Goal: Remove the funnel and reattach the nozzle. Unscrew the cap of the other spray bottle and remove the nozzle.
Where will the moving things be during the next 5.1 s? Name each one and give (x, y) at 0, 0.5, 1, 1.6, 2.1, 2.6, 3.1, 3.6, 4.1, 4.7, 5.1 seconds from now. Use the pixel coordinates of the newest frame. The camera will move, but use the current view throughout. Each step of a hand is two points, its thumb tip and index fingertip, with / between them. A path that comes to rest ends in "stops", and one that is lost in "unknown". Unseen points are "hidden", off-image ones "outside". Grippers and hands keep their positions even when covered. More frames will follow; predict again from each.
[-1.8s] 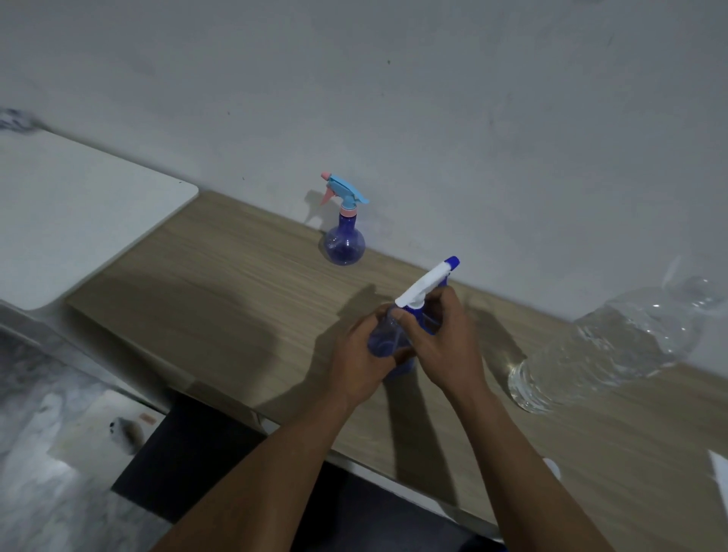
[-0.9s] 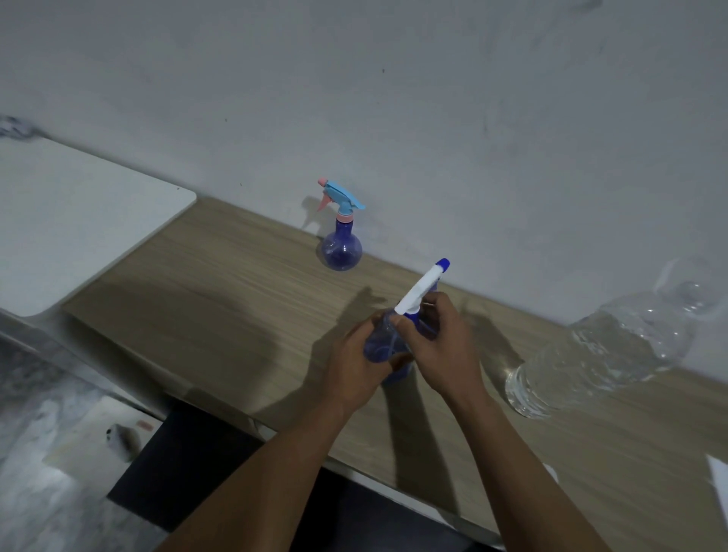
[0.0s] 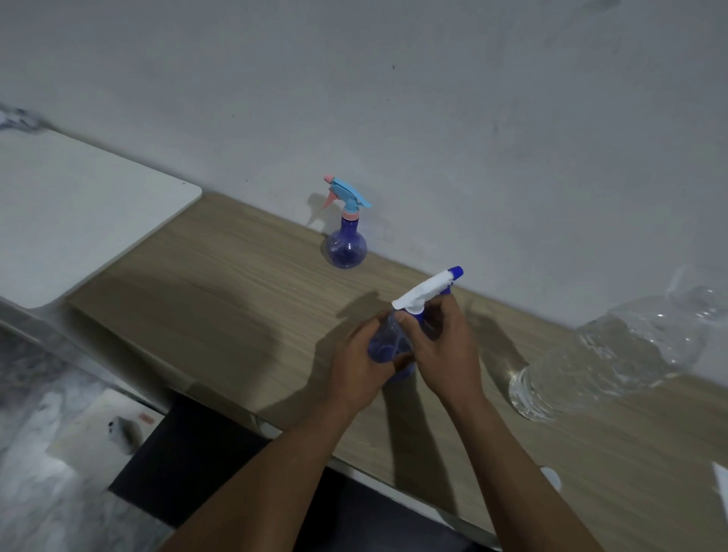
blue spray bottle with white nozzle: (392, 340) (392, 339) (392, 341) (395, 339) (397, 380) (350, 504) (347, 526) (357, 547) (368, 543) (328, 452) (265, 295)
left hand: (406, 353)/(392, 318) (416, 350)/(397, 315) (403, 356)/(393, 317) (400, 360)/(386, 322) (340, 370)/(319, 330) (224, 350)/(200, 311) (209, 343)/(190, 306) (199, 349)/(183, 312) (201, 351)/(189, 314) (218, 333)/(212, 299) (236, 317)/(252, 275)
right hand: (402, 315)/(412, 305) (407, 313)/(409, 307) (404, 315)/(406, 305) (402, 316)/(421, 302) (402, 318)/(400, 298) (299, 403)/(303, 411) (287, 413)/(294, 424) (292, 425)/(300, 440) (294, 424)/(308, 433) (295, 344)/(305, 352) (256, 240)/(249, 224)

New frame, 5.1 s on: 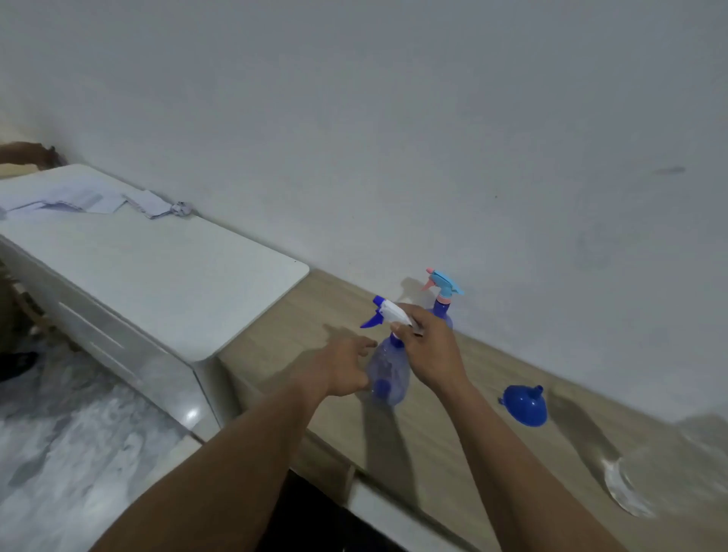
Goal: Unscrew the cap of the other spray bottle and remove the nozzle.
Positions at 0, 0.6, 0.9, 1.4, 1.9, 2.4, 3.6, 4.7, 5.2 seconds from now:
blue spray bottle with white nozzle: (389, 366) (377, 300) (383, 292) stops
small round purple spray bottle: (441, 315) (441, 315) (441, 315) (428, 324) (444, 352) (483, 415) (485, 460) (488, 463) (490, 456)
light blue and pink spray nozzle: (444, 283) (444, 283) (444, 283) (435, 275) (455, 301) (507, 364) (536, 435) (539, 437) (540, 439)
left hand: (370, 384)/(376, 349) (372, 316)/(375, 298) (378, 285)/(377, 283) (387, 306)/(378, 290) (432, 354)/(428, 342) (494, 429)/(497, 400) (502, 478)/(515, 445) (502, 479)/(523, 448) (492, 473)/(514, 438)
right hand: (399, 325)/(391, 311) (390, 270)/(382, 247) (392, 257)/(384, 237) (427, 268)/(430, 249) (454, 307)/(456, 299) (509, 381)/(511, 373) (525, 446)/(533, 433) (532, 444)/(553, 411) (529, 445)/(543, 411)

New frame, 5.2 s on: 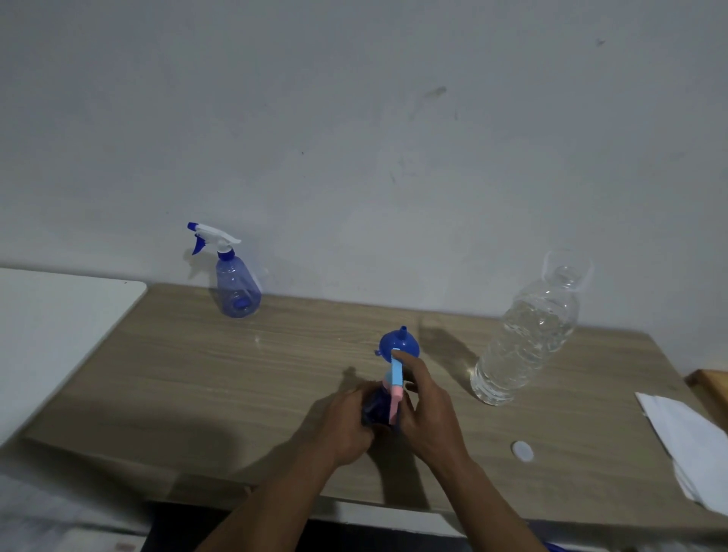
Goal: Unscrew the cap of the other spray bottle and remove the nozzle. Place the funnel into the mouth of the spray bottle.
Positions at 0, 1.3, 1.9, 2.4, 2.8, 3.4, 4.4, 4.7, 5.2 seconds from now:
small round purple spray bottle: (379, 407) (381, 404) (370, 399) stops
light blue and pink spray nozzle: (396, 379) (437, 276) (428, 393) (420, 395) stops
blue plastic funnel: (399, 343) (399, 343) (399, 343) (399, 343) (399, 343) (397, 345) (404, 316) (388, 322) (369, 335)
left hand: (372, 427)/(385, 385) (369, 425)/(381, 398) (373, 419)/(368, 383) (377, 410)/(370, 384) (379, 412)/(372, 382) (371, 411)/(366, 383) stops
right hand: (389, 388)/(390, 352) (430, 292)/(455, 264) (427, 400)/(443, 393) (427, 398)/(438, 390) (425, 401)/(438, 392) (397, 354)/(413, 325) (405, 313)/(412, 287) (389, 321)/(390, 295) (371, 361)/(386, 325)

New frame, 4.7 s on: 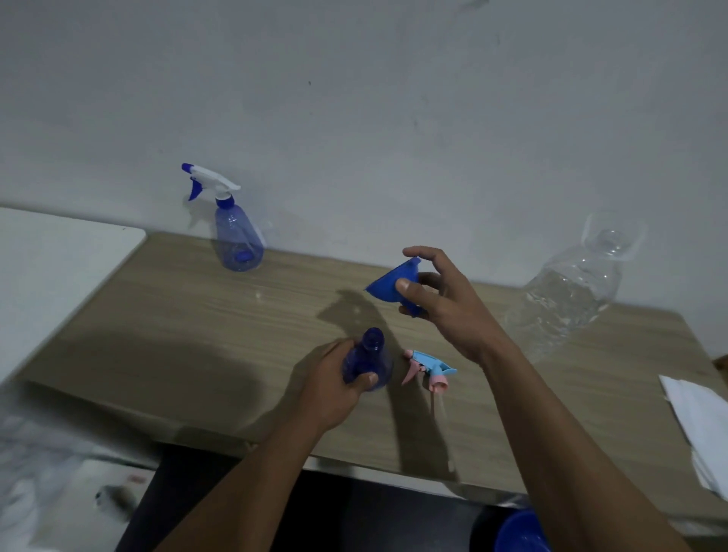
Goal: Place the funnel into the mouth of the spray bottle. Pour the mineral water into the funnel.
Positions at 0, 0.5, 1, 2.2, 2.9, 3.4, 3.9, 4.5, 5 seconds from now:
small round purple spray bottle: (369, 362) (368, 364) (363, 369) (379, 376) (383, 373) (381, 376) (376, 379) stops
blue plastic funnel: (397, 285) (373, 298) (377, 322) stops
clear plastic mineral water bottle: (565, 296) (565, 296) (565, 296) (565, 296) (550, 306) (560, 320) (549, 361) (529, 358) (533, 357)
left hand: (372, 377)/(366, 348) (369, 376)/(366, 345) (364, 378)/(365, 345) (418, 359)/(345, 285) (405, 336)/(358, 287) (405, 338)/(367, 296) (402, 337)/(370, 299) stops
right hand: (398, 282)/(402, 254) (376, 325)/(395, 287) (368, 355)/(390, 310) (533, 306)/(633, 281) (531, 304)/(603, 258) (535, 315)/(563, 218) (515, 350)/(496, 263) (499, 348)/(458, 270) (499, 346)/(454, 271)

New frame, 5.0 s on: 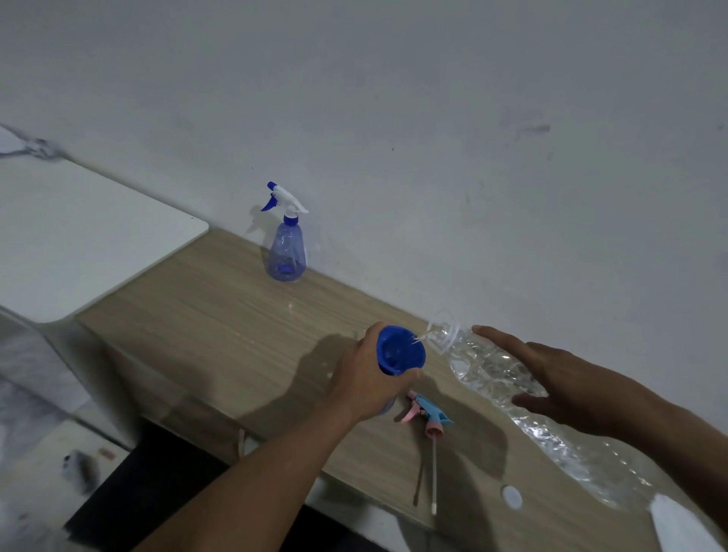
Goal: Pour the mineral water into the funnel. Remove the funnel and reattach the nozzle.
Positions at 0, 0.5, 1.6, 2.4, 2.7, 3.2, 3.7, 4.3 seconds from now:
small round purple spray bottle: (387, 404) (388, 403) (388, 403) (391, 400) (392, 399) (390, 400) (376, 387) (376, 388)
blue plastic funnel: (400, 349) (400, 350) (400, 349) (399, 350) (400, 349) (400, 350) (404, 349) (395, 331)
clear plastic mineral water bottle: (535, 412) (540, 411) (531, 408) (514, 361) (525, 363) stops
left hand: (420, 372)/(402, 331) (421, 372)/(401, 331) (421, 372)/(403, 334) (419, 373)/(395, 328) (419, 372)/(394, 326) (425, 379)/(381, 312) (394, 413)/(375, 356) (382, 401)/(373, 372)
right hand: (505, 401)/(482, 325) (509, 398)/(486, 322) (500, 391)/(482, 322) (500, 356)/(559, 318) (507, 358)/(577, 340) (525, 371)/(609, 345) (396, 337)/(437, 296) (373, 353)/(391, 308)

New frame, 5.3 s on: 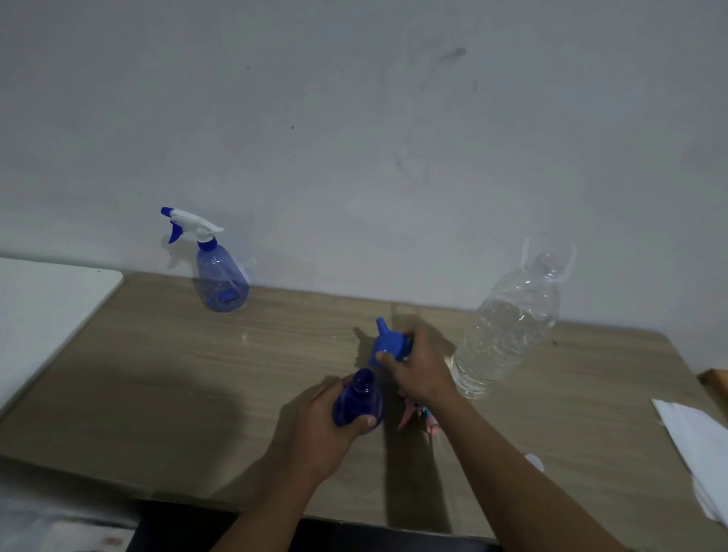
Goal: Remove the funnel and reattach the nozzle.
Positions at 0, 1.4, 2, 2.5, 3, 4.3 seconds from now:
light blue and pink spray nozzle: (421, 414) (397, 294) (352, 357) (346, 359) (348, 357) (356, 356)
blue plastic funnel: (390, 344) (372, 373) stops
left hand: (370, 420)/(361, 383) (367, 425)/(349, 394) (371, 423)/(352, 379) stops
right hand: (376, 353)/(400, 339) (380, 326)/(412, 285) (350, 387)/(353, 349) (349, 382)/(354, 374) (345, 385)/(351, 374) (346, 380)/(362, 377)

